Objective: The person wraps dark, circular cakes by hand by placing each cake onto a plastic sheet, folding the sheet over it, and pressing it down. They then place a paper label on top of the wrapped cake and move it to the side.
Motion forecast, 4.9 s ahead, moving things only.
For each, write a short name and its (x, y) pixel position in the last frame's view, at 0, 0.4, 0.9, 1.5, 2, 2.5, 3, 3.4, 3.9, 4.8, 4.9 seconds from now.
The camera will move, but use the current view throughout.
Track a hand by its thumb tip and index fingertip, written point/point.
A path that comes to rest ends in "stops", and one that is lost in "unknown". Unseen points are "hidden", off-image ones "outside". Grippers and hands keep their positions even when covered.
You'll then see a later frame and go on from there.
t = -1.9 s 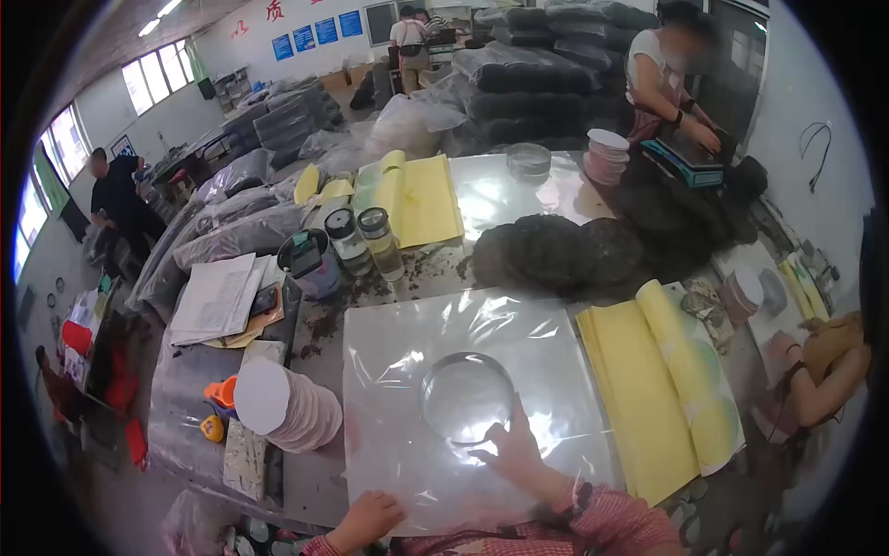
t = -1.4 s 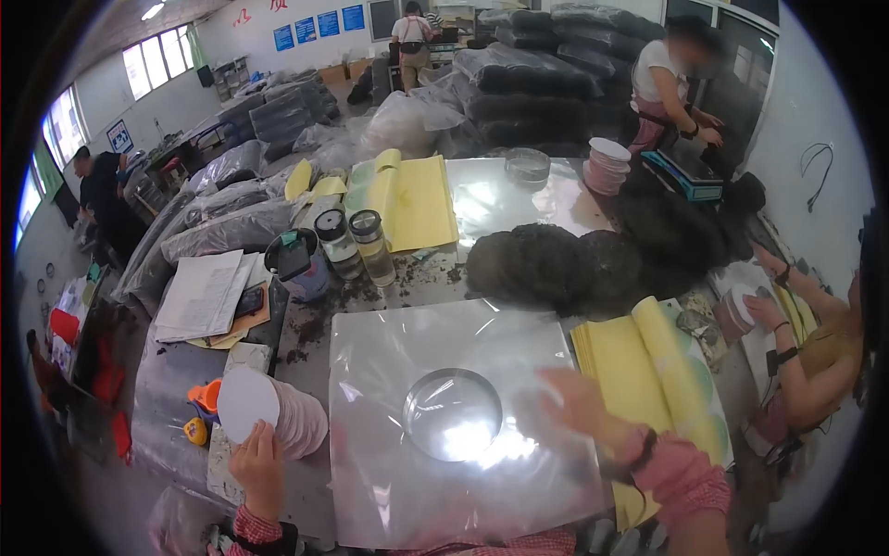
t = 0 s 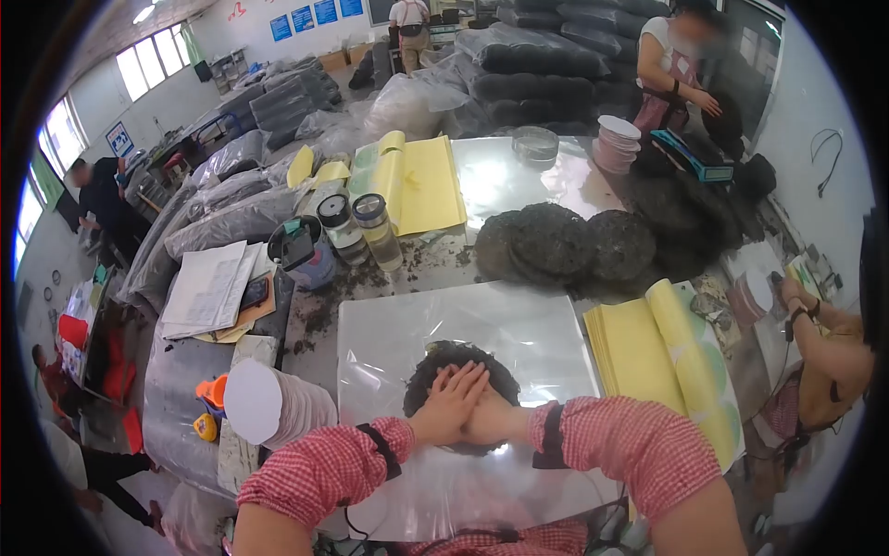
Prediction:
dark round cake: (461, 393) (461, 397) (466, 410) (466, 410) (471, 406) (476, 415) stops
clear plastic sheet: (465, 406) (465, 406) (467, 415) (468, 418) (477, 399) (488, 399) (476, 412) (481, 414) stops
round green and white label: hidden hidden hidden hidden hidden hidden hidden hidden hidden (717, 437) (782, 421)
yellow-backed label sheet: (694, 370) (694, 370) (694, 370) (694, 370) (694, 370) (694, 370) (694, 370) (691, 350) (697, 365) (702, 375) (702, 379)
left hand: (469, 428)/(485, 374) (475, 431)/(486, 376) (378, 474)/(372, 460) (331, 449)/(313, 433) (467, 431)/(458, 416) (486, 417)/(482, 400) (478, 425)/(476, 393) (501, 432)/(481, 390) stops
right hand: (451, 434)/(436, 390) (453, 437)/(442, 404) (563, 453)/(591, 417) (522, 456)/(544, 413) (509, 399)/(542, 358) (546, 361)/(544, 346) (485, 414)/(480, 399) (707, 359)/(721, 366) (724, 394)/(724, 398) (746, 438)/(753, 430) (800, 421)/(799, 407)

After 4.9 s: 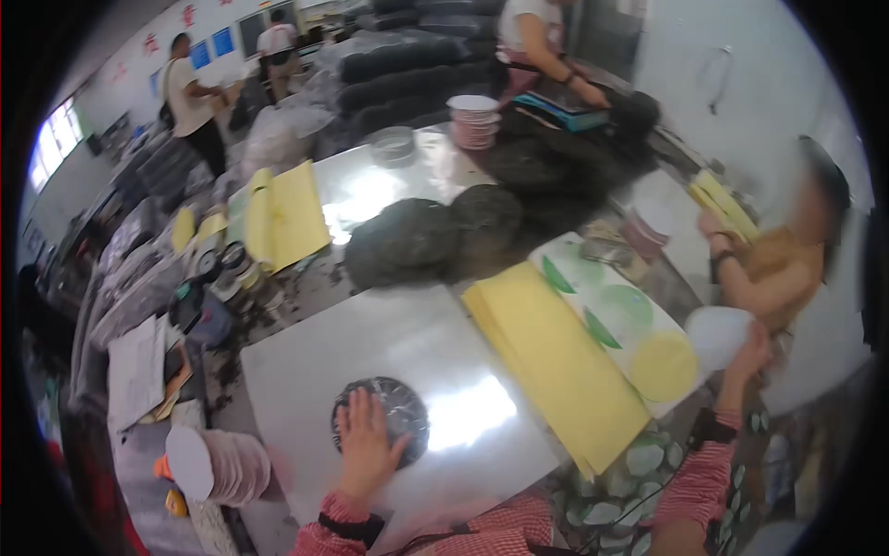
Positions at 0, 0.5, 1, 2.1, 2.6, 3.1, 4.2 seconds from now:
round metal ring mold: (381, 424) (381, 424) (381, 424) (361, 529) (326, 533) (304, 424) (304, 424)
dark round cake: (414, 232) (414, 232) (414, 232) (414, 232) (414, 232) (414, 232) (430, 283)
round green and white label: (720, 338) (379, 423) (381, 425) hidden hidden hidden hidden
left hand: (407, 436)/(373, 399) (405, 441)/(385, 407) (342, 441)/(329, 417) (342, 550)/(339, 545) (315, 520)/(315, 516) unknown
right hand: (742, 331)/(736, 318) (397, 462)/(383, 404) (370, 466)/(340, 426) (439, 523)/(416, 505) (391, 510)/(385, 492) unknown

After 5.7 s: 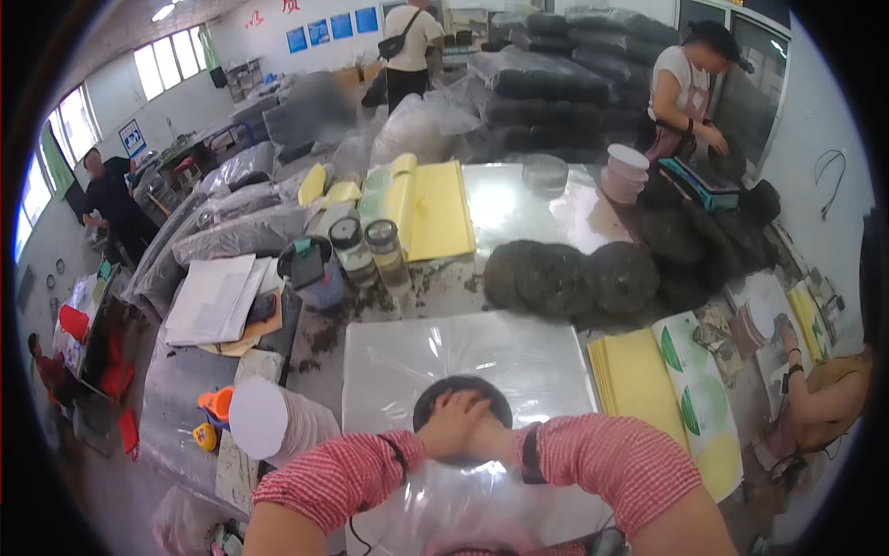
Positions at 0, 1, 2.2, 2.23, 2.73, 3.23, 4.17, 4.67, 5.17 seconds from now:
round metal ring mold: (463, 418) (463, 418) (463, 418) (463, 418) (463, 418) (463, 418) (463, 418) (463, 418) (508, 469)
dark round cake: (463, 416) (472, 433) (478, 444) (478, 445) (475, 445) (476, 443) (478, 445) stops
clear plastic sheet: (468, 428) (474, 428) (491, 422) (491, 425) (478, 438) (478, 440) (480, 443) (479, 445) (475, 450)
round green and white label: (708, 406) (708, 406) (708, 406) (708, 406) (708, 406) (708, 406) (700, 397) (480, 446) (473, 442)
left hand: (472, 441)/(488, 399) (463, 477)/(441, 445) (488, 448)/(446, 404) (488, 449)/(438, 400) (474, 451)/(478, 431) (493, 470)/(486, 425) (495, 462)/(487, 426) (504, 476)/(498, 432) (459, 464)/(458, 437)
right hand: (450, 442)/(438, 414) (501, 480)/(534, 428) (559, 361)/(551, 348) (547, 367)/(534, 354) (481, 461)/(477, 447) (506, 453)/(502, 447) (694, 423)/(716, 413) (479, 460)/(482, 411) (450, 474)/(438, 437)

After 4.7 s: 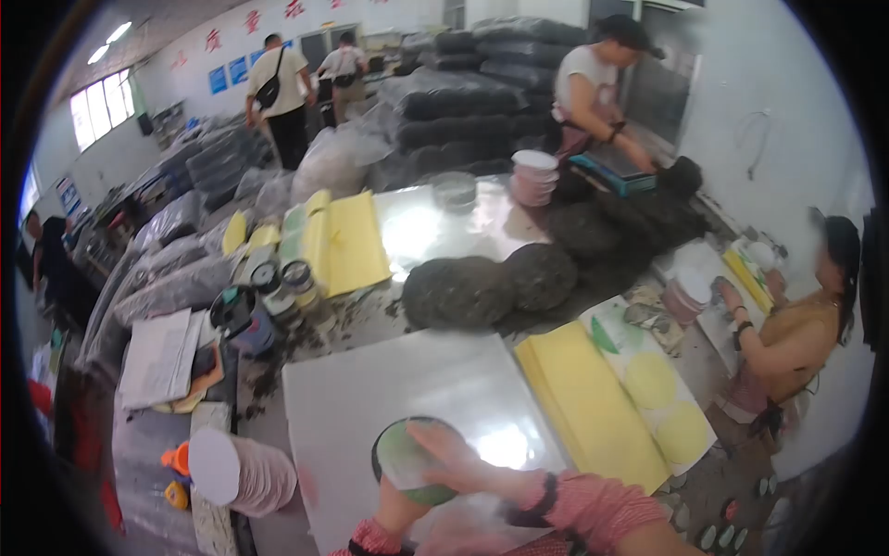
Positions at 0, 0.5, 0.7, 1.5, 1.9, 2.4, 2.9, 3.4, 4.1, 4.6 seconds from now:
round metal ring mold: (420, 460) (451, 475) (463, 485) (405, 545) (408, 447) (398, 450) stops
dark round cake: (474, 291) (474, 291) (474, 291) (474, 291) (474, 291) (474, 291) (425, 356) (408, 438) (411, 441) (409, 447)
white paper disc: (213, 466) (213, 466) (213, 466) (213, 466) (213, 466) (217, 462) (407, 440) hidden hidden hidden
left hand: (453, 485)/(437, 445) (407, 482)/(400, 456) (418, 507)/(409, 480) (350, 552)/(350, 549) (353, 555)/(354, 531) (238, 491)/(230, 472) (410, 475)/(401, 443) (410, 460)/(383, 403) (426, 472)/(418, 422) (351, 466)/(345, 451)
right hand: (421, 474)/(414, 427) (403, 493)/(382, 459) (419, 472)/(414, 445) outside/(435, 534) (444, 514)/(442, 488) (487, 341)/(471, 314) (482, 398)/(464, 375) (402, 479)/(381, 433) (402, 473)/(383, 438) (409, 459)/(394, 432)

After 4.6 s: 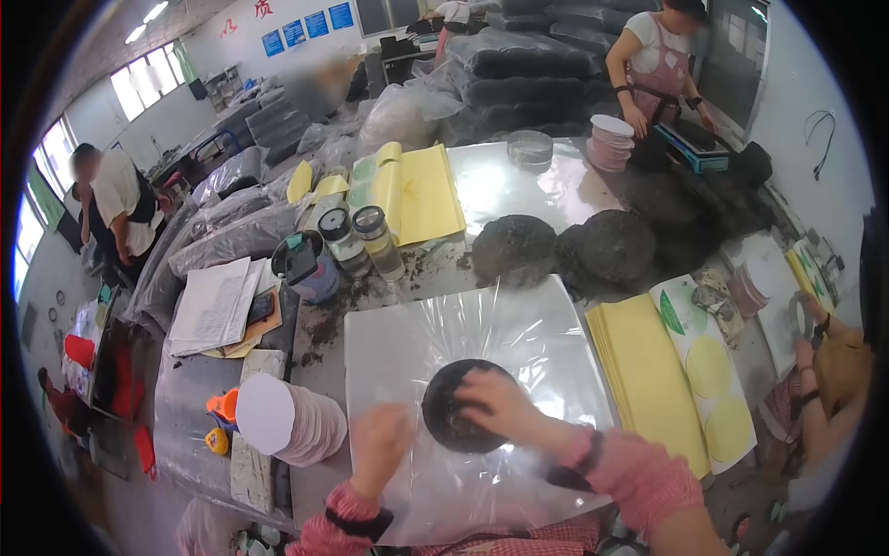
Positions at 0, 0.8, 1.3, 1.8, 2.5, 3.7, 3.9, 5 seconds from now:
round metal ring mold: (469, 406) (469, 406) (469, 406) (469, 406) (469, 406) (469, 406) (469, 406) (477, 460)
clear plastic sheet: (472, 410) (474, 389) (465, 394) (478, 412) (472, 411) (472, 416) (472, 413) hidden
round green and white label: (682, 306) (682, 306) (682, 306) (682, 306) (682, 306) (470, 420) (468, 415) hidden
left hand: (409, 422)/(406, 405) (471, 433)/(462, 419) (486, 418)/(480, 393) (469, 419)/(466, 401) (498, 435)/(482, 393) (498, 449)/(494, 412) (496, 446)/(488, 407) (392, 527)/(387, 518)
right hand: (469, 418)/(458, 389) (522, 417)/(547, 374) (502, 422)/(491, 397) (492, 381)/(485, 372) (504, 418)/(499, 410) (482, 461)/(487, 410) (461, 426)/(463, 377) (508, 492)/(503, 464)

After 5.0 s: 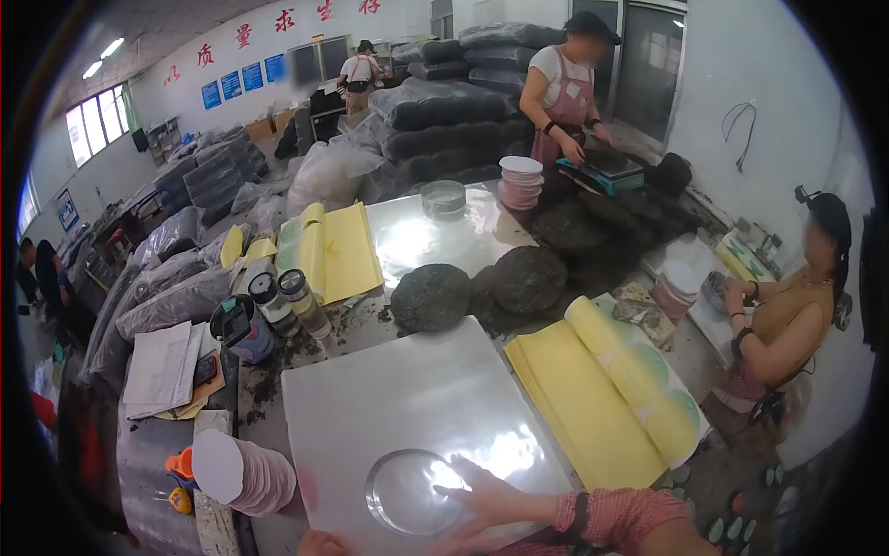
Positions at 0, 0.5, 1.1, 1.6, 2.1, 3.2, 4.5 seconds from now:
round metal ring mold: (414, 492) (384, 547) (406, 446) stops
dark round cake: (431, 296) (431, 296) (431, 296) (422, 292) (401, 436) (395, 440) (403, 444)
white paper disc: (217, 466) (217, 466) (220, 463) (399, 443) hidden hidden hidden
left hand: outside (331, 533)/(328, 530) (245, 493)/(231, 470) (403, 472)/(407, 447) (376, 461)/(348, 434) (318, 490)/(307, 477) (411, 447)/(396, 425)
right hand: (455, 520)/(443, 494) outside/(414, 544) (466, 458)/(454, 443) (447, 326)/(435, 305) (395, 474)/(374, 429) (475, 434)/(491, 399) (455, 410)/(452, 388)

